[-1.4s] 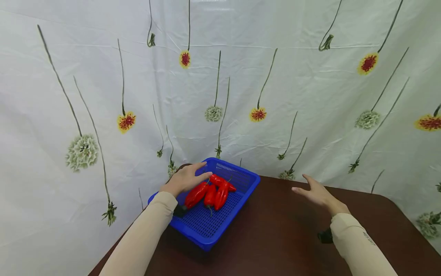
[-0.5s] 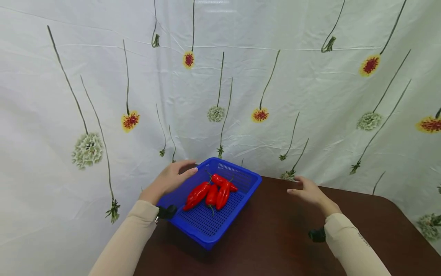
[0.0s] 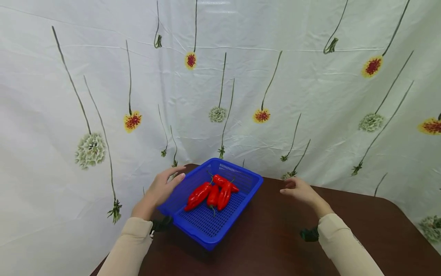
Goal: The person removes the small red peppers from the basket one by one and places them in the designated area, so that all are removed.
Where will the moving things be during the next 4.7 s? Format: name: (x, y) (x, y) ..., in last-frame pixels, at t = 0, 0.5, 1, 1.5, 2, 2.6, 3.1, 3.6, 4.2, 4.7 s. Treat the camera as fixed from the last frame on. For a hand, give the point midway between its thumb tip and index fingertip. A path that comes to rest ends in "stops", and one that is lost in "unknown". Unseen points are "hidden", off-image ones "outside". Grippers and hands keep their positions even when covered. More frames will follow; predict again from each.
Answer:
left hand: (176, 171) (165, 177) (164, 184) (164, 190) (162, 195) (160, 196) (159, 196) (159, 197) (160, 198) (161, 200)
right hand: (273, 185) (264, 183) (258, 180) (253, 179) (248, 177) (242, 176) (236, 177) (231, 177) (226, 178) (224, 179)

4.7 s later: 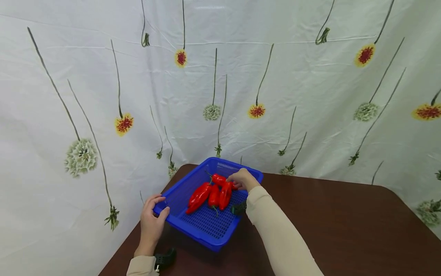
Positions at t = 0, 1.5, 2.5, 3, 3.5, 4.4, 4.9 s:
small red pepper: (225, 197) (225, 200) (221, 201) (217, 196) (215, 186) (224, 179) (232, 181)
right hand: (222, 178) (218, 189) (213, 194) (211, 187) (210, 179) (218, 171) (227, 172)

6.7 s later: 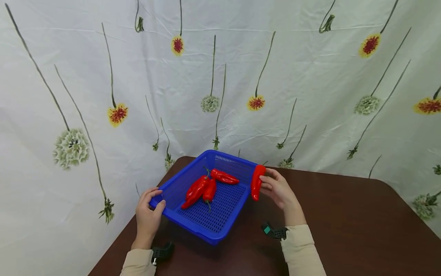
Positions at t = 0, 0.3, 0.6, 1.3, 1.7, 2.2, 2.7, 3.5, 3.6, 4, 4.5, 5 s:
small red pepper: (257, 182) (262, 182) (267, 182) (272, 187) (274, 189) (275, 192) (275, 195) (276, 198) (276, 198) (276, 199) stops
right hand: (253, 173) (258, 171) (263, 171) (268, 176) (269, 178) (269, 181) (270, 185) (270, 187) (270, 187) (270, 189) stops

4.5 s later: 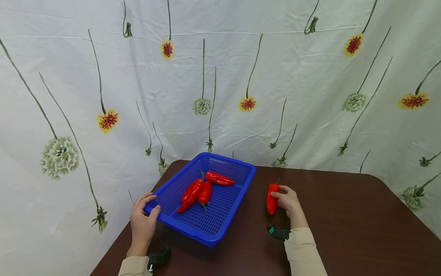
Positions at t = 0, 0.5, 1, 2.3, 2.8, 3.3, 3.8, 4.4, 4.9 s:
right hand: (266, 189) (266, 191) (266, 192) (267, 195) (268, 196) (271, 191) (267, 183) (260, 178) (257, 176)

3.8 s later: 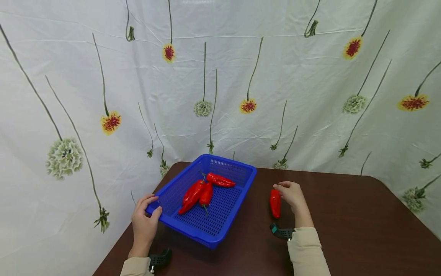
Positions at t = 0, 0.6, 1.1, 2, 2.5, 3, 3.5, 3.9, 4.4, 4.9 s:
left hand: (151, 202) (151, 202) (151, 201) (151, 202) (152, 202) (152, 199) (155, 193) stops
right hand: (268, 185) (261, 180) (258, 177) (237, 176) (226, 172) (217, 171) (209, 167) (207, 169) (203, 171) (201, 172)

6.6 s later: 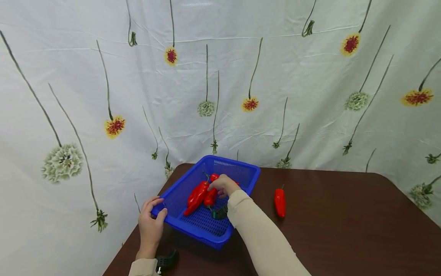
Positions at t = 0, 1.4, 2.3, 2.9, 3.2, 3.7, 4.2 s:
small red pepper: (210, 198) (208, 201) (211, 203) (214, 201) (212, 199) (209, 193) (205, 186)
right hand: (205, 183) (200, 193) (200, 200) (202, 198) (200, 197) (199, 190) (195, 187)

